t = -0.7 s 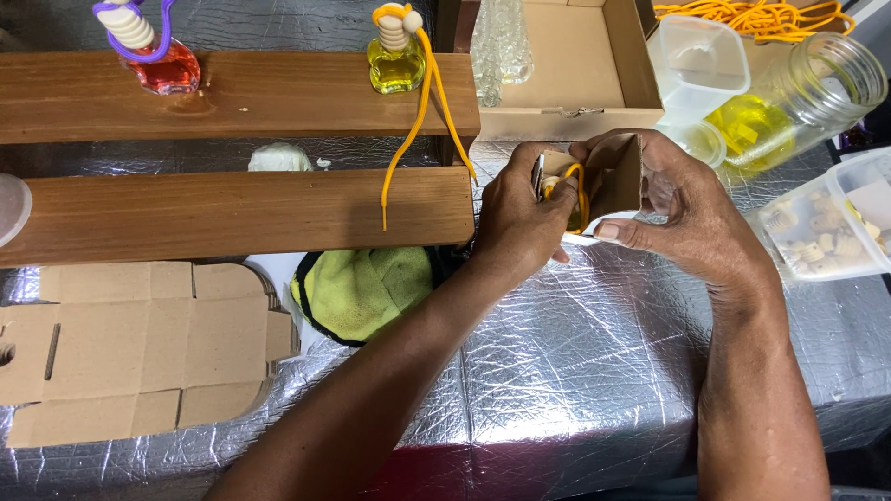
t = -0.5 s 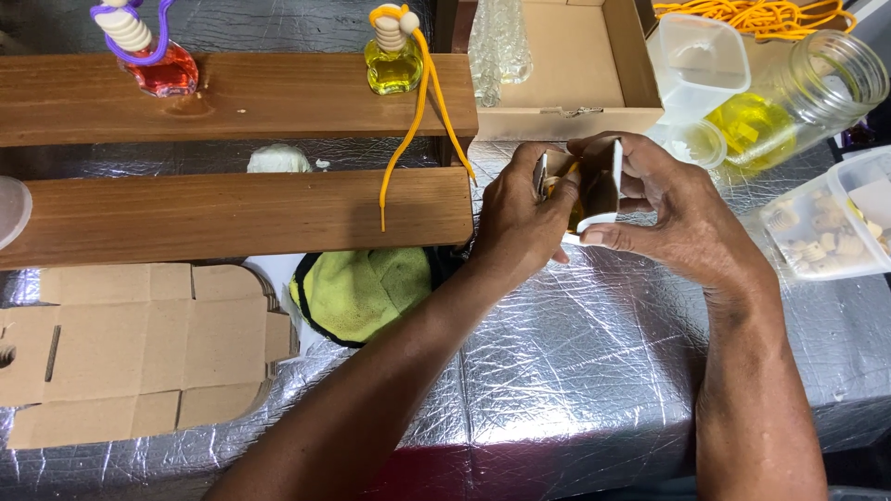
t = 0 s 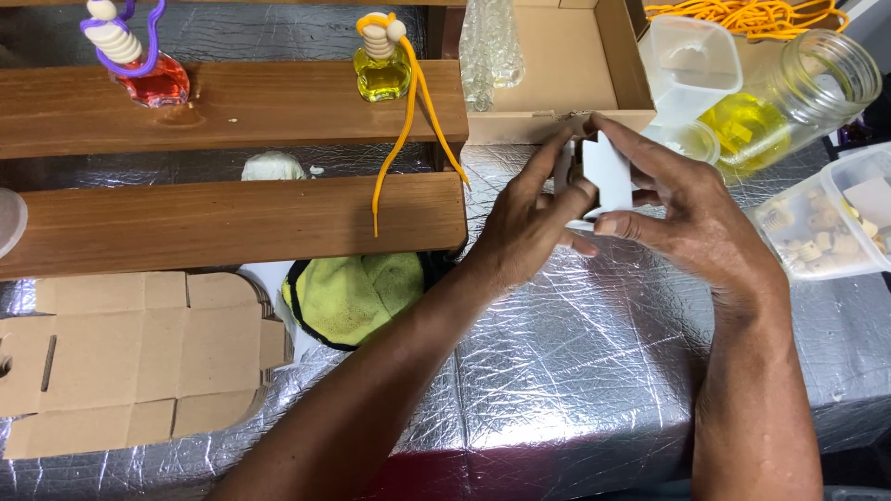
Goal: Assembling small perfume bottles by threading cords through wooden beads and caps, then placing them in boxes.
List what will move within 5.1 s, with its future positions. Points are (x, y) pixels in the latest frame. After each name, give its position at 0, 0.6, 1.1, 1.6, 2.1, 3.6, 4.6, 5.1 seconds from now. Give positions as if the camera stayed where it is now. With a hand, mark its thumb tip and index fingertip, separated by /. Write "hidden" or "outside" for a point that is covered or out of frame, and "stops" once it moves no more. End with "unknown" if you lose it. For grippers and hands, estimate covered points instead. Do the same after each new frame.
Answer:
small white cardboard box: (593, 178) (591, 183) (597, 167) (596, 175) (589, 177) (598, 150) outside outside
left hand: (589, 187)/(573, 119) (589, 218)/(565, 121) (604, 212)/(573, 115) (614, 229)/(582, 123) (605, 231)/(577, 124) (587, 174)/(562, 132) (587, 181)/(590, 160) (583, 183)/(595, 182)
right hand: (595, 227)/(596, 122) (594, 237)/(582, 125) (597, 196)/(589, 116) (588, 183)/(592, 119) (587, 184)/(592, 111) (582, 203)/(615, 105) outside outside

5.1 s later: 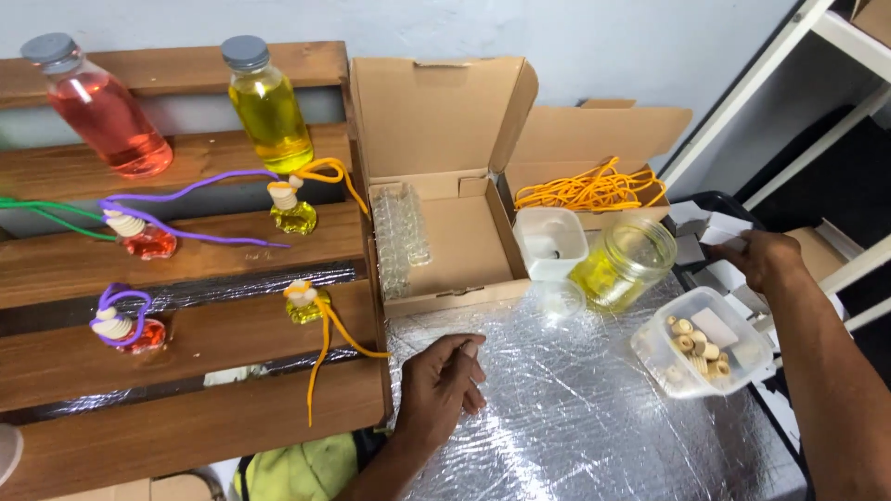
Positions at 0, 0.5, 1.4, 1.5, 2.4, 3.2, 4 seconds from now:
small white cardboard box: (724, 232) (742, 224) (706, 252) stops
left hand: (472, 348)/(485, 342) (470, 349)/(483, 342) (513, 406)/(514, 374) (512, 411)/(522, 375) (525, 428)/(510, 403) (517, 430)/(528, 390) (522, 418)/(506, 409)
right hand: (735, 231)/(744, 240) (744, 230)/(753, 219) (497, 419)/(473, 420) (491, 440)/(481, 436) outside/(473, 490) outside/(480, 486) (510, 472)/(495, 465)

